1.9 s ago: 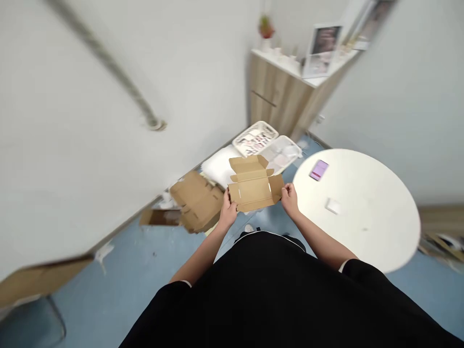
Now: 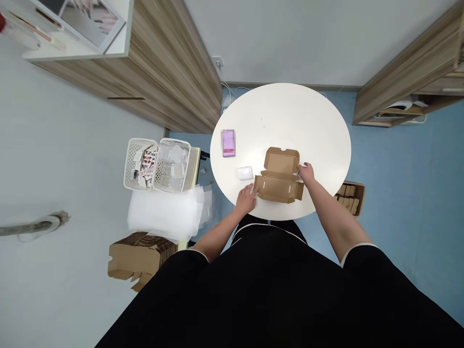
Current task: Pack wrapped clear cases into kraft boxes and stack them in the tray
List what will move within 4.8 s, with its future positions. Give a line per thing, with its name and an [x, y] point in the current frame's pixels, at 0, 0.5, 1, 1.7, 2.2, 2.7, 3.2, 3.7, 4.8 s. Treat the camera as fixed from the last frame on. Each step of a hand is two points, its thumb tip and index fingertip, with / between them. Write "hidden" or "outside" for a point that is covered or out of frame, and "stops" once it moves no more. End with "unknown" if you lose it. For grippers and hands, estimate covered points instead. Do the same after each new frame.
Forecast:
kraft cardboard mailer box: [278, 181] [280, 184] [283, 188] [286, 185] [287, 184] [286, 184] [283, 182] [284, 181] [283, 176]
left hand: [254, 198]/[258, 186] [263, 193]/[263, 189] [267, 202]/[267, 188] [267, 197]/[264, 181] [265, 196]/[269, 191] stops
right hand: [299, 165]/[304, 163] [295, 171]/[295, 169] unknown

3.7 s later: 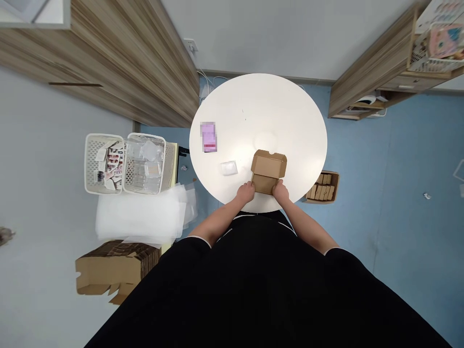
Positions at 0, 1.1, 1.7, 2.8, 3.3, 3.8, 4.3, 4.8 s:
kraft cardboard mailer box: [268, 175] [267, 170] [267, 170] [267, 173] [266, 187] [264, 192] [264, 189] [261, 166]
small foam-wrapped case: [228, 168] [231, 166] [264, 178] [265, 184] hidden hidden hidden hidden
right hand: [275, 186]/[276, 184] [233, 169]/[236, 165] [265, 181]/[267, 180] [291, 158]/[281, 160] [280, 186]/[278, 183] [275, 199]/[275, 194] [274, 200]/[278, 186] [273, 178]/[271, 164]

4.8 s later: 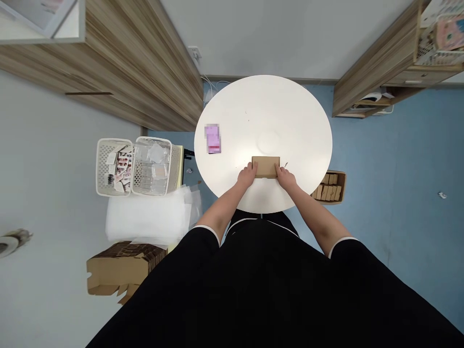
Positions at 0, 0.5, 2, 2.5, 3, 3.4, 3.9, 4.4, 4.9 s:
kraft cardboard mailer box: [265, 166] [265, 165] [332, 180] [321, 174] [322, 178] stops
left hand: [255, 177]/[257, 163] [254, 176]/[254, 162] [329, 184]/[324, 179] [322, 179]/[319, 176] [339, 203]/[339, 202] [300, 222]/[299, 217] [192, 272]/[191, 265] [140, 268]/[142, 261] [148, 197]/[148, 191]
right hand: [278, 178]/[276, 165] [276, 178]/[276, 165] [341, 185]/[338, 185] [324, 180]/[324, 180] [337, 198]/[335, 196] [312, 226]/[306, 221] [198, 265]/[196, 254] [150, 258]/[154, 247] [173, 208]/[181, 197]

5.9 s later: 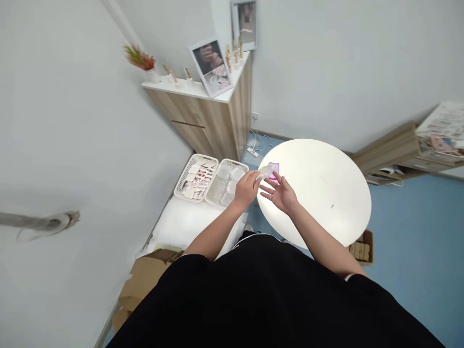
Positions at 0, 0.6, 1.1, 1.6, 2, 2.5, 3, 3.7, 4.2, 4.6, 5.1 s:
clear hinged plastic case: [264, 173] [374, 209] [402, 227] [381, 221] [361, 218] [357, 217] [326, 210] [306, 214] stops
left hand: [259, 178]/[261, 173] [371, 224]/[363, 206] [383, 236]/[402, 210] [371, 224]/[374, 204] [373, 227]/[359, 206] [360, 214]/[349, 204] [322, 205]/[318, 203] [305, 207]/[305, 201] [279, 216]/[276, 212] [220, 206]/[220, 201] [205, 195]/[204, 187]
right hand: [281, 176]/[272, 174] [387, 220]/[369, 190] [432, 231]/[390, 207] [401, 223]/[379, 201] [371, 222]/[359, 197] [375, 220]/[361, 196] [338, 217]/[334, 212] [315, 222]/[311, 216] [293, 206]/[289, 203] [238, 206]/[235, 205] [214, 199]/[211, 195]

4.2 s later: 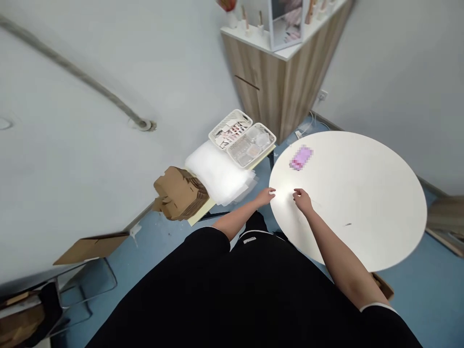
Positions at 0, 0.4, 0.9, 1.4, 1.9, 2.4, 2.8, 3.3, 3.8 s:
clear hinged plastic case: [285, 198] [285, 198] [285, 198] [285, 198] [285, 198] [285, 198] [312, 211] [310, 214] [313, 215]
card of pink press-on nails: hidden hidden [221, 140] [248, 156] [299, 213] [306, 216] stops
left hand: [276, 195]/[276, 192] [231, 160]/[234, 157] [225, 147]/[229, 141] [244, 172]/[251, 166] [293, 213]/[293, 212] [298, 216]/[298, 213] [297, 222]/[303, 220] [302, 203]/[303, 201] [300, 215]/[306, 215]
right hand: [295, 195]/[293, 191] [244, 167]/[243, 166] [230, 153]/[230, 149] [251, 154]/[252, 157] [304, 215]/[304, 213] [316, 222]/[314, 217] [318, 208]/[317, 204] [317, 211]/[316, 209] [315, 221]/[311, 215]

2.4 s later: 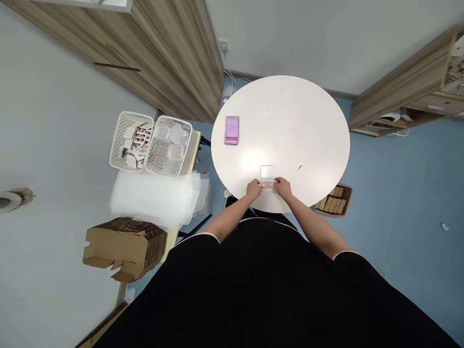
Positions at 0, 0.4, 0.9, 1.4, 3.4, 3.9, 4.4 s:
clear hinged plastic case: [267, 177] [267, 178] [267, 182] [268, 183] [254, 193] [254, 193] hidden
card of pink press-on nails: [268, 183] [268, 186] [268, 186] [269, 185] [254, 193] [254, 193] hidden
white foam wrapping sheet: [152, 197] [152, 197] [152, 197] [152, 197] [170, 186] [189, 191] [266, 171]
left hand: [261, 187]/[260, 185] [263, 193]/[268, 187] [259, 174]/[259, 170] [262, 186]/[266, 183] [181, 214]/[185, 212] [201, 212]/[203, 208] [266, 183]/[264, 173]
right hand: [277, 182]/[274, 179] [273, 169]/[272, 165] [274, 172]/[272, 171] [276, 184]/[271, 180] [188, 198]/[189, 199] [197, 193]/[200, 189] [291, 172]/[294, 173]

